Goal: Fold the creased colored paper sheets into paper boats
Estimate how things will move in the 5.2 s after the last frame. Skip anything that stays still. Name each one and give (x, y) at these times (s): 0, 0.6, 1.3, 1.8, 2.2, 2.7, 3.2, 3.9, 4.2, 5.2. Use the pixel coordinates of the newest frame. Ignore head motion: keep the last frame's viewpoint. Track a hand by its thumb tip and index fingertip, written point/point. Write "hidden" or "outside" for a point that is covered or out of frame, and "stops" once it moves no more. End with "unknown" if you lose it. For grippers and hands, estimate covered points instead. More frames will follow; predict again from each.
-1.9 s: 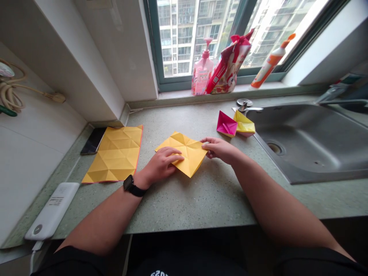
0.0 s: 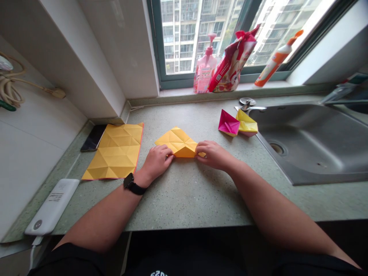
left hand: (172, 156)/(172, 159) (171, 159)/(175, 161) (170, 156)/(172, 158) (171, 150)/(167, 156) (169, 151)/(166, 156) (169, 155)/(166, 149) (171, 157)/(178, 150) (171, 156)/(175, 145) (171, 157)/(174, 146) (181, 154)/(176, 145)
right hand: (197, 157)/(195, 159) (201, 151)/(195, 150) (198, 153)/(195, 153) (198, 150)/(196, 153) (193, 150)/(198, 154) (193, 148)/(196, 150) (189, 149)/(185, 145) (174, 177)/(171, 158) (179, 174)/(179, 157) (188, 160)/(184, 161)

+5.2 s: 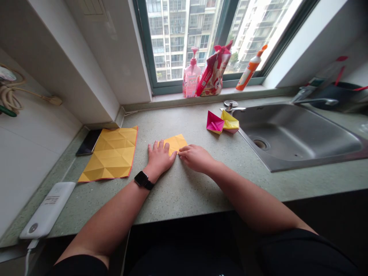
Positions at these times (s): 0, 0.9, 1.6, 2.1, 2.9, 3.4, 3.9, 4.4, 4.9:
creased yellow paper sheet: (174, 145) (172, 146) (172, 146) (171, 146) (168, 146) (164, 141) (168, 145) stops
left hand: (174, 152)/(169, 145) (162, 156)/(155, 140) (154, 143)/(153, 136) (157, 144)/(156, 145) (159, 145)/(154, 137) (170, 155)/(173, 142) (167, 161)/(168, 162) (172, 163)/(173, 165) (171, 159)/(174, 152)
right hand: (181, 157)/(177, 159) (182, 159)/(179, 159) (181, 160)/(178, 159) (181, 160)/(176, 155) (180, 161)/(172, 154) (181, 157)/(172, 148) (184, 156)/(177, 159) (185, 153)/(184, 155) (183, 150)/(181, 146)

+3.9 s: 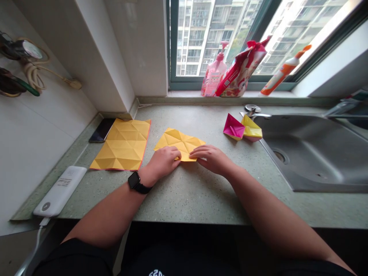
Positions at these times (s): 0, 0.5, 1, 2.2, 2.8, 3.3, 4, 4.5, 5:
creased yellow paper sheet: (181, 144) (183, 145) (182, 145) (183, 145) (184, 145) (184, 145) (184, 146) (184, 145) (189, 145)
left hand: (178, 160)/(179, 162) (183, 163)/(184, 165) (182, 159)/(186, 152) (183, 162)/(189, 155) (187, 165)/(193, 157) (193, 166)/(194, 157) (176, 157)/(174, 160) (164, 144)/(167, 141) (170, 152)/(181, 150)
right hand: (196, 158)/(188, 160) (197, 155)/(196, 157) (195, 151)/(193, 146) (189, 156)/(197, 136) (210, 141)/(210, 130) (195, 156)/(192, 159) (196, 158)/(193, 160) (198, 156)/(193, 152) (202, 153)/(200, 151)

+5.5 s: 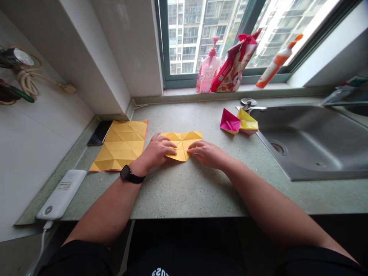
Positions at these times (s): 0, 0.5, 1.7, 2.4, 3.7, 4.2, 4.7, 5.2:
left hand: (168, 154)/(176, 156) (172, 156)/(179, 155) (179, 156)/(184, 153) (183, 172)/(190, 164) (165, 148)/(167, 147) (180, 159)/(184, 153) (181, 166)/(184, 158) (186, 169)/(190, 164)
right hand: (194, 155)/(186, 155) (193, 158)/(185, 157) (189, 157)/(184, 158) (192, 154)/(186, 152) (186, 155)/(186, 148) (186, 155)/(186, 149) (190, 151)/(186, 149) (192, 150)/(186, 147)

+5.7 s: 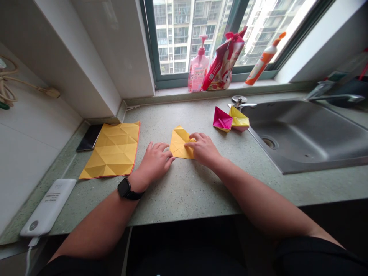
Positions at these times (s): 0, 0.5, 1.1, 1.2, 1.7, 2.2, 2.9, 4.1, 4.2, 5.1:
creased yellow paper sheet: (183, 145) (181, 152) (178, 151) (179, 149) (178, 150) (178, 152) (178, 154) (181, 153) stops
left hand: (173, 159)/(172, 159) (173, 156)/(175, 150) (175, 155)/(172, 143) (179, 159)/(177, 146) (177, 162)/(178, 157) (174, 160)/(174, 160) (170, 153)/(173, 151) (173, 156)/(180, 157) stops
right hand: (192, 148)/(184, 148) (189, 155)/(180, 155) (190, 156)/(177, 152) (189, 156)/(176, 152) (184, 163)/(178, 154) (185, 158)/(181, 159) (187, 153)/(181, 149) (183, 152)/(182, 142) (184, 152)/(184, 141) (200, 139)/(197, 131)

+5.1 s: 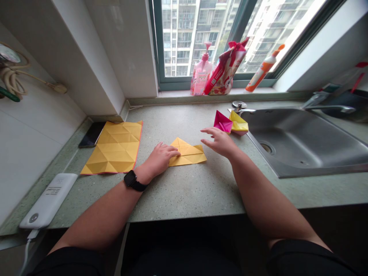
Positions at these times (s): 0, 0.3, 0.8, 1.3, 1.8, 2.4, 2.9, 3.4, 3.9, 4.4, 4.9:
left hand: (170, 156)/(181, 158) (172, 159)/(180, 159) (170, 162)/(172, 161) (157, 169)/(157, 163) (160, 161)/(161, 163) (164, 147)/(168, 138) (178, 156)/(179, 150) (179, 160)/(176, 152) (173, 161)/(179, 154) (175, 161)/(176, 159) (173, 157)/(172, 159)
right hand: (201, 141)/(198, 133) (184, 157)/(178, 157) (184, 157)/(179, 158) (184, 158)/(179, 158) (182, 164)/(180, 158) (187, 152)/(181, 153) (180, 151)/(177, 145) (193, 146)/(187, 139) (184, 162)/(178, 158) (185, 162)/(181, 160) (186, 160)/(185, 160)

